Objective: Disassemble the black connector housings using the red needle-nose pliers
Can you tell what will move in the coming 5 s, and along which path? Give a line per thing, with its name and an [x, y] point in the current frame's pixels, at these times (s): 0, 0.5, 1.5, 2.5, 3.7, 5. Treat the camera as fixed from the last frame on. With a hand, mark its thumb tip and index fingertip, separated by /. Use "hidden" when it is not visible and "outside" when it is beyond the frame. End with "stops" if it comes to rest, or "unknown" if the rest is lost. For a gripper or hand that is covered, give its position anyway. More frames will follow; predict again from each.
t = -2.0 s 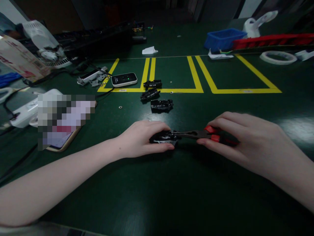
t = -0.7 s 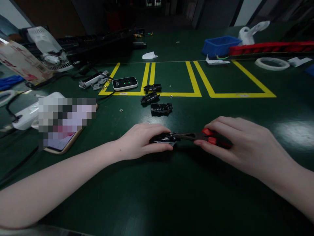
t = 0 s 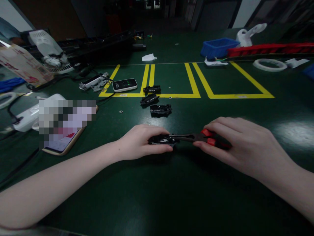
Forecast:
black connector housing: [162, 140] [162, 141] [164, 140] [164, 141] [162, 141] [167, 147]
right hand: [199, 142]/[206, 134] [199, 142]/[205, 133] [200, 141]/[206, 132] [200, 141]/[206, 133] [202, 140]/[209, 130] [204, 139]/[209, 131]

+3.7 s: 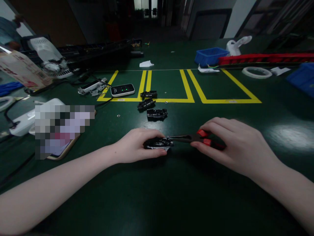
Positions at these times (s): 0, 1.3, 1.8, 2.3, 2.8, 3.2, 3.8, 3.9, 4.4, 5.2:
red-handled needle-nose pliers: [198, 139] [198, 138] [200, 135] [203, 133] [203, 133] [201, 133] [196, 136] [196, 136] [196, 134] [191, 124]
black connector housing: [158, 144] [162, 150] [163, 148] [163, 148] [164, 146] [163, 144] [163, 144] [161, 143] [156, 136] [159, 130]
left hand: [167, 153]/[166, 144] [166, 157]/[171, 140] unknown
right hand: [195, 142]/[202, 133] [196, 141]/[202, 134] [196, 137]/[202, 133] [200, 135]/[205, 130] [198, 134]/[201, 132] [195, 134]/[198, 133] [190, 137]/[195, 135] [189, 138]/[194, 136] [191, 136]/[196, 132] [188, 125]/[189, 120]

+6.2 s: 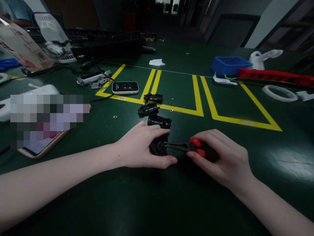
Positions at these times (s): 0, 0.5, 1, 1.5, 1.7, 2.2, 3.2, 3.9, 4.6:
left hand: [177, 160]/[173, 137] [179, 163]/[169, 142] [178, 162]/[168, 144] [178, 162]/[167, 143] [178, 162]/[166, 144] [178, 162]/[165, 145] [176, 164]/[172, 137] [176, 170]/[173, 132] [180, 169]/[167, 142]
right hand: [188, 151]/[191, 142] [187, 152]/[190, 143] [186, 152]/[190, 143] [185, 150]/[189, 142] [184, 150]/[188, 143] [187, 151]/[191, 140] [183, 155]/[191, 145] [191, 153]/[191, 150] [191, 151]/[192, 149]

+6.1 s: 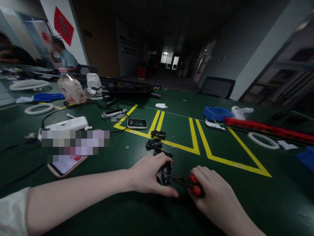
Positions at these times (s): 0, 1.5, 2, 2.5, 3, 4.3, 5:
red-handled needle-nose pliers: [190, 184] [195, 188] [194, 183] [192, 185] [191, 184] [192, 188] [194, 187]
black connector housing: [164, 173] [163, 175] [159, 181] [159, 185] [158, 181] stops
left hand: [179, 198]/[174, 165] [174, 201]/[177, 162] [165, 197]/[170, 159] [167, 205]/[158, 175] [167, 193]/[157, 176] [167, 197]/[160, 176] [168, 198]/[160, 179]
right hand: [195, 185]/[189, 181] [192, 186]/[190, 180] [193, 184]/[190, 177] [191, 184]/[188, 176] [188, 185]/[187, 174] [185, 194]/[193, 187] [187, 192]/[195, 187]

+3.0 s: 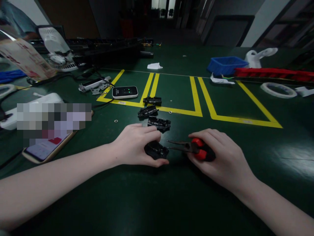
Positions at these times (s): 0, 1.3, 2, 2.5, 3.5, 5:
left hand: [167, 161]/[154, 146] [167, 165]/[158, 145] [167, 166]/[158, 147] [168, 166]/[158, 148] [168, 167]/[158, 149] [167, 161]/[160, 147]
right hand: [190, 150]/[190, 138] [187, 160]/[196, 151] [190, 158]/[199, 151] [189, 159]/[196, 151] [188, 159]/[196, 153] [190, 154]/[196, 148]

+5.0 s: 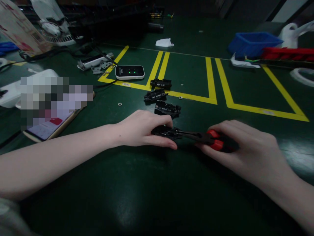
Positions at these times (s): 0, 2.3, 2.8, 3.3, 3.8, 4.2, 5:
red-handled needle-nose pliers: [209, 140] hidden [254, 136] [224, 142] [212, 147] [206, 128] [217, 130]
black connector housing: [165, 133] [175, 129] [170, 123] [167, 127] [164, 125] [164, 113] [168, 118]
left hand: [177, 150]/[168, 134] [180, 141]/[190, 122] [170, 126]/[182, 120] [176, 138]/[175, 126] [172, 136]/[183, 103] [174, 131]/[176, 91] [181, 138]/[180, 105]

